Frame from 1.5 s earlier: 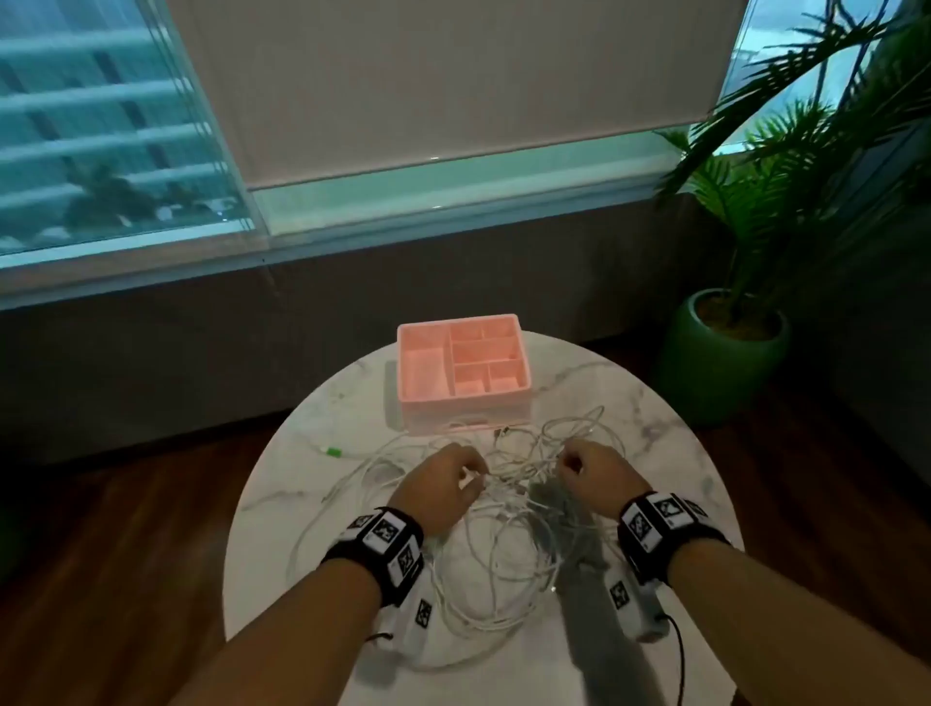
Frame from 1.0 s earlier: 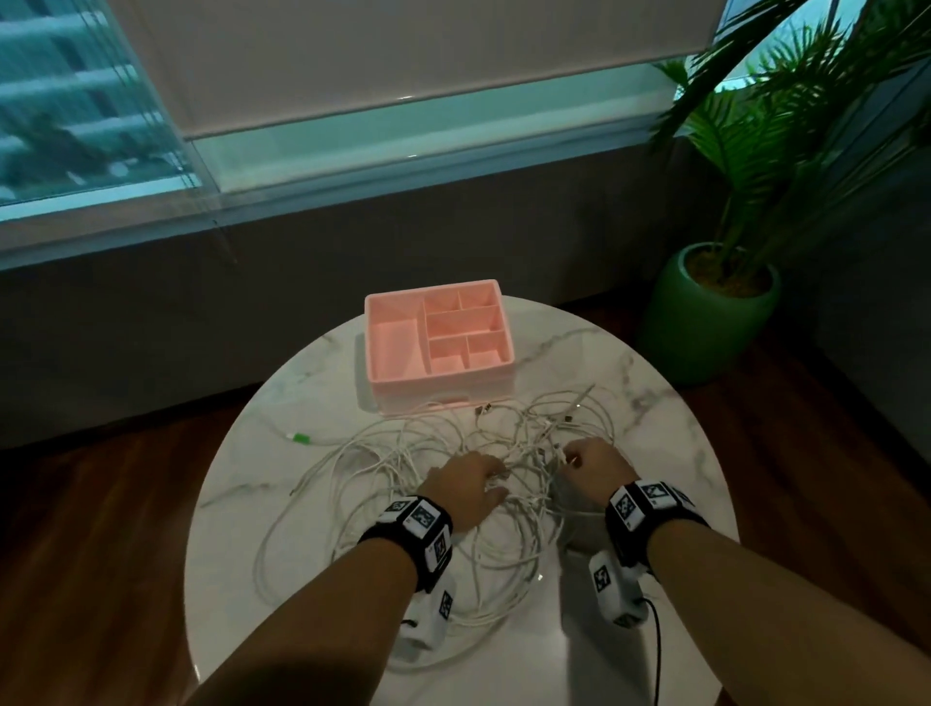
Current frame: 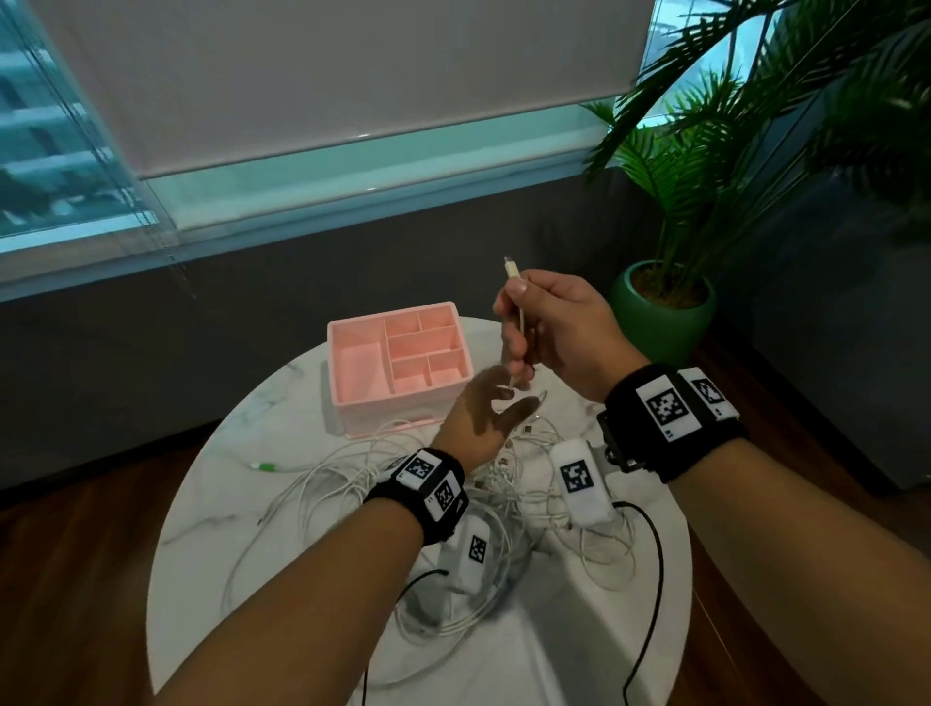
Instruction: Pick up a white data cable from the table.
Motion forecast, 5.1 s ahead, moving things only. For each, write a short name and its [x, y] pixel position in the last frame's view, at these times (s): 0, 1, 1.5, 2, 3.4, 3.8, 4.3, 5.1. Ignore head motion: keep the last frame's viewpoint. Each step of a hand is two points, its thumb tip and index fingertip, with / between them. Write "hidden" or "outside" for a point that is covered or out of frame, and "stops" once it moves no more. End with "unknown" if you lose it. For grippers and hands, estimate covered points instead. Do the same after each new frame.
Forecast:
bunch of white data cables: [521, 381] [441, 328] [421, 378] [451, 440] [469, 442] [482, 495] [499, 486] [441, 519]
left hand: [534, 398]/[526, 383] [446, 346]/[459, 369] [430, 393]/[434, 418] [369, 458]/[379, 477] [385, 470]/[383, 479] [377, 434]/[378, 431] [368, 426]/[367, 452] [353, 472]/[355, 504]
right hand: [512, 282]/[499, 313] [474, 332]/[466, 330] [431, 315]/[425, 334] [556, 356]/[555, 367] [576, 396]/[580, 402] [645, 501]/[632, 503] [701, 476]/[681, 475] [581, 444]/[564, 443]

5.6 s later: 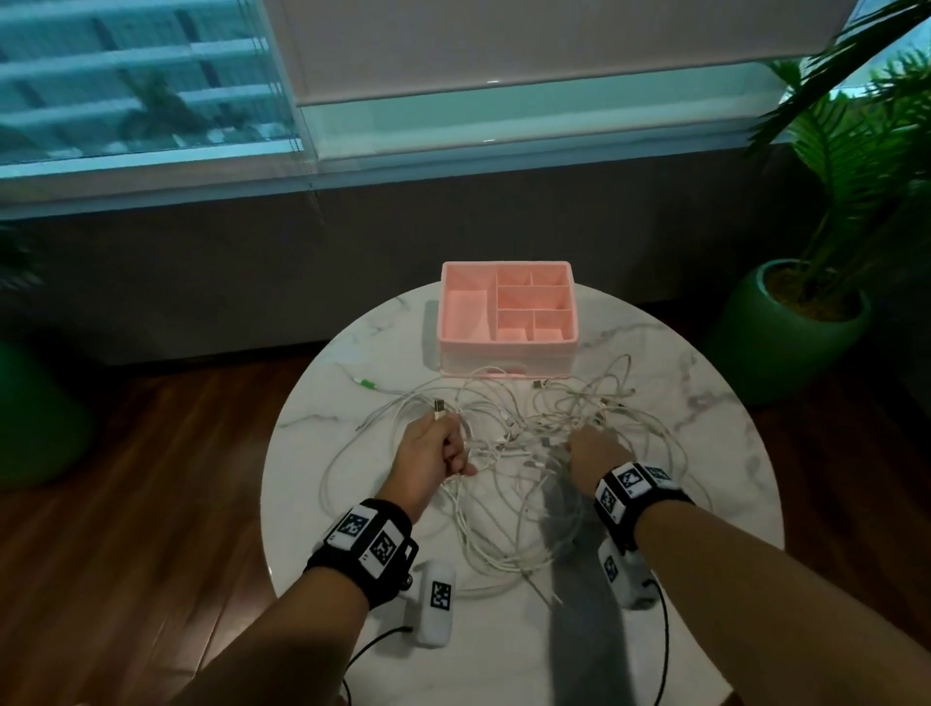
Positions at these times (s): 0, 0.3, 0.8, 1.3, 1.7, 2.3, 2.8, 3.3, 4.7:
bunch of white data cables: [495, 473] [491, 472] [515, 461] [504, 448] [496, 454] [477, 466] [490, 469] [491, 446] [485, 440]
left hand: [453, 423]/[447, 442] [455, 416]/[451, 440] [470, 387]/[486, 410] [477, 363]/[500, 376] [405, 350]/[424, 364] [449, 361]/[456, 382] [497, 373]/[491, 403] [436, 407]/[428, 430] [429, 334]/[455, 326]
right hand: [570, 457]/[570, 454] [575, 464]/[583, 444] [583, 328]/[576, 330] [502, 413]/[498, 418] [614, 429]/[610, 429] [502, 437]/[482, 449] [505, 381]/[488, 390] [590, 241]/[607, 222] [484, 448]/[475, 469]

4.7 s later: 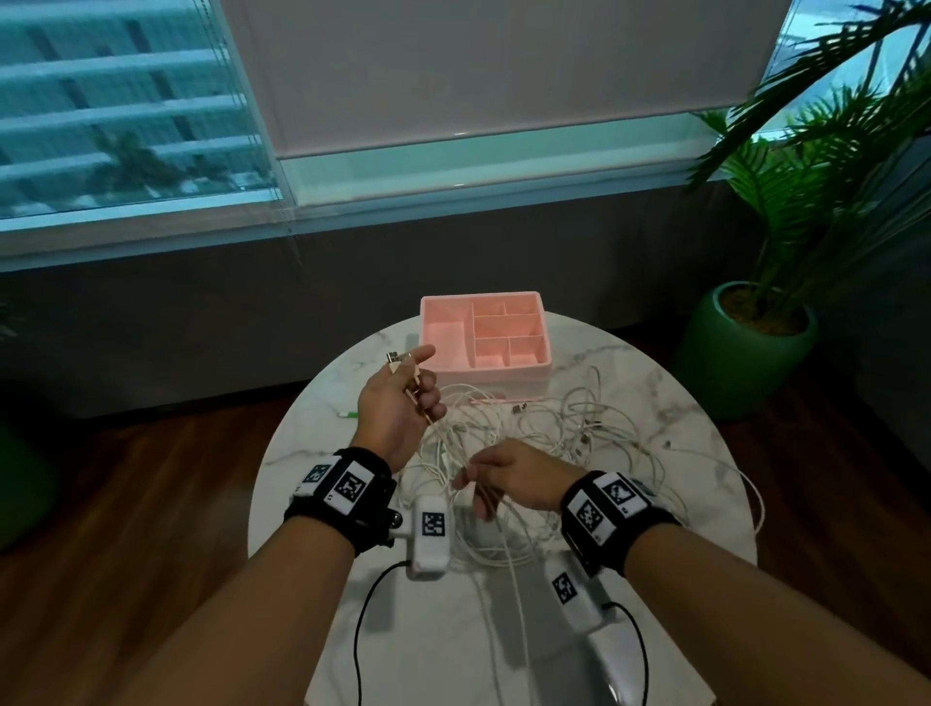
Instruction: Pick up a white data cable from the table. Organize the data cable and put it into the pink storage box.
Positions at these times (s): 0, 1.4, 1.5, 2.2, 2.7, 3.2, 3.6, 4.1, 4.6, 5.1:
bunch of white data cables: [468, 459] [521, 471] [519, 471] [528, 478] [513, 466] [503, 467] [513, 460] [497, 445] [461, 438] [496, 452]
left hand: [412, 362]/[435, 354] [390, 388]/[401, 393] [389, 389]/[399, 393] [400, 386]/[411, 398] [410, 383]/[424, 398] [411, 382]/[425, 399] [428, 368]/[441, 385] [444, 342]/[462, 359] [432, 346]/[437, 362] [411, 343]/[415, 364]
right hand: [468, 467]/[461, 488] [705, 485]/[709, 498] [729, 511]/[725, 522] [751, 512]/[745, 513] [654, 412]/[639, 399] [645, 461]/[655, 449] [658, 390]/[658, 393] [505, 361]/[511, 362] [471, 438]/[480, 441] [596, 444]/[599, 451]

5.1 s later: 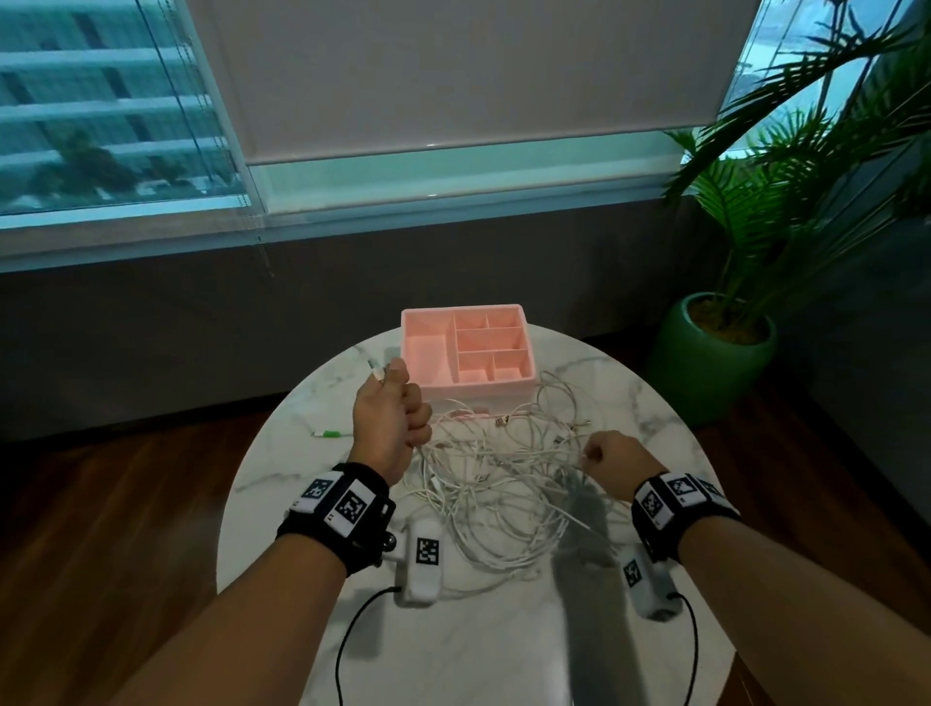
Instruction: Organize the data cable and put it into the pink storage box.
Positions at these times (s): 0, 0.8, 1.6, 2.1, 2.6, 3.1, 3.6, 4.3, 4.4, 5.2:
bunch of white data cables: [487, 473] [482, 447] [496, 465] [467, 422] [462, 465] [491, 454] [477, 472] [477, 460] [478, 458] [469, 462]
left hand: [398, 361]/[403, 384] [468, 367]/[469, 379] [465, 402]/[454, 404] [444, 398]/[435, 403] [454, 407]/[443, 404] [484, 427]/[471, 426] [455, 427]/[446, 435] [439, 418]/[430, 428] [440, 417]/[433, 426] [444, 411]/[439, 415]
right hand: [585, 460]/[588, 467] [479, 380]/[471, 364] [544, 436]/[547, 439] [473, 317]/[477, 318] [482, 407]/[484, 399] [518, 309]/[511, 312] [526, 367]/[553, 341] [538, 393]/[529, 394] [551, 387]/[524, 383] [519, 431]/[516, 403]

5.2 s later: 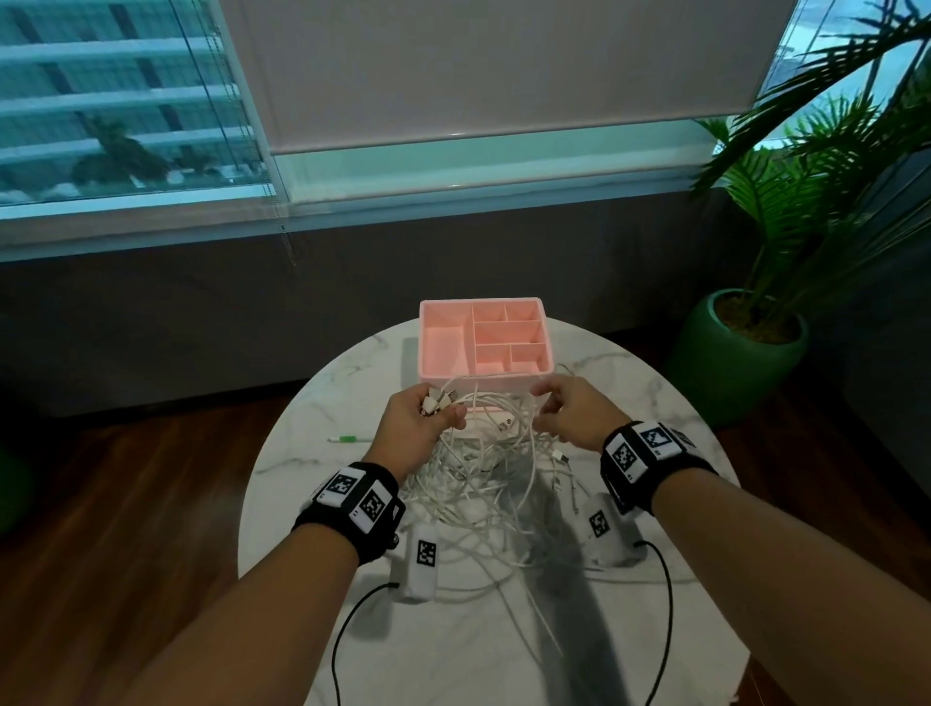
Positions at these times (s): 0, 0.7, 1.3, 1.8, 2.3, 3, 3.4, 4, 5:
bunch of white data cables: [483, 454] [493, 428] [507, 436] [496, 432] [484, 463] [474, 466] [490, 467] [455, 433] [494, 380]
left hand: [459, 403]/[455, 406] [452, 425]/[435, 425] [514, 403]/[498, 386] [471, 425]/[454, 423] [481, 386]/[460, 386] [404, 345]/[407, 367] [401, 316]/[406, 356] [413, 304]/[417, 348] [355, 298]/[368, 337]
right hand: [534, 426]/[531, 397] [612, 230]/[611, 237] [508, 281]/[512, 286] [671, 162]/[664, 172] [560, 381]/[587, 323] [659, 294]/[644, 295] [765, 408]/[786, 414] [430, 468]/[448, 456] [587, 370]/[589, 376]

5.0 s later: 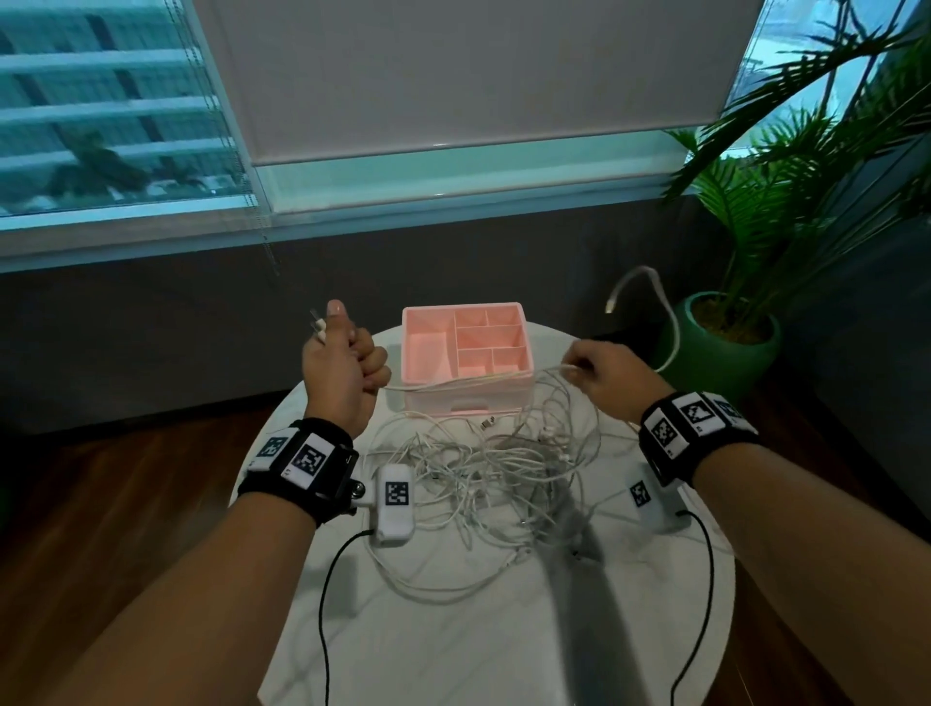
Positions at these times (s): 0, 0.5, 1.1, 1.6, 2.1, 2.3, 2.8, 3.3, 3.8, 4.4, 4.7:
bunch of white data cables: [473, 381] [480, 368] [478, 353] [525, 403] [537, 489] [535, 503] [532, 509] [500, 491] [464, 474] [458, 438] [454, 460]
left hand: [335, 305]/[348, 342] [311, 317]/[324, 353] [282, 312]/[295, 348] [351, 363]/[352, 393] [409, 384]/[413, 424] [417, 385]/[428, 437] [445, 391]/[440, 422] [482, 372]/[481, 391] [426, 374]/[431, 411] [441, 375]/[463, 388] [402, 382]/[409, 386]
right hand: [563, 371]/[565, 376] [617, 325]/[615, 338] [635, 307]/[670, 322] [711, 342]/[730, 359] [760, 518]/[763, 535] [749, 551]/[751, 566] [729, 564]/[735, 570] [487, 461]/[488, 434] [449, 462]/[449, 473] [453, 424]/[455, 452] [464, 472]/[474, 492]

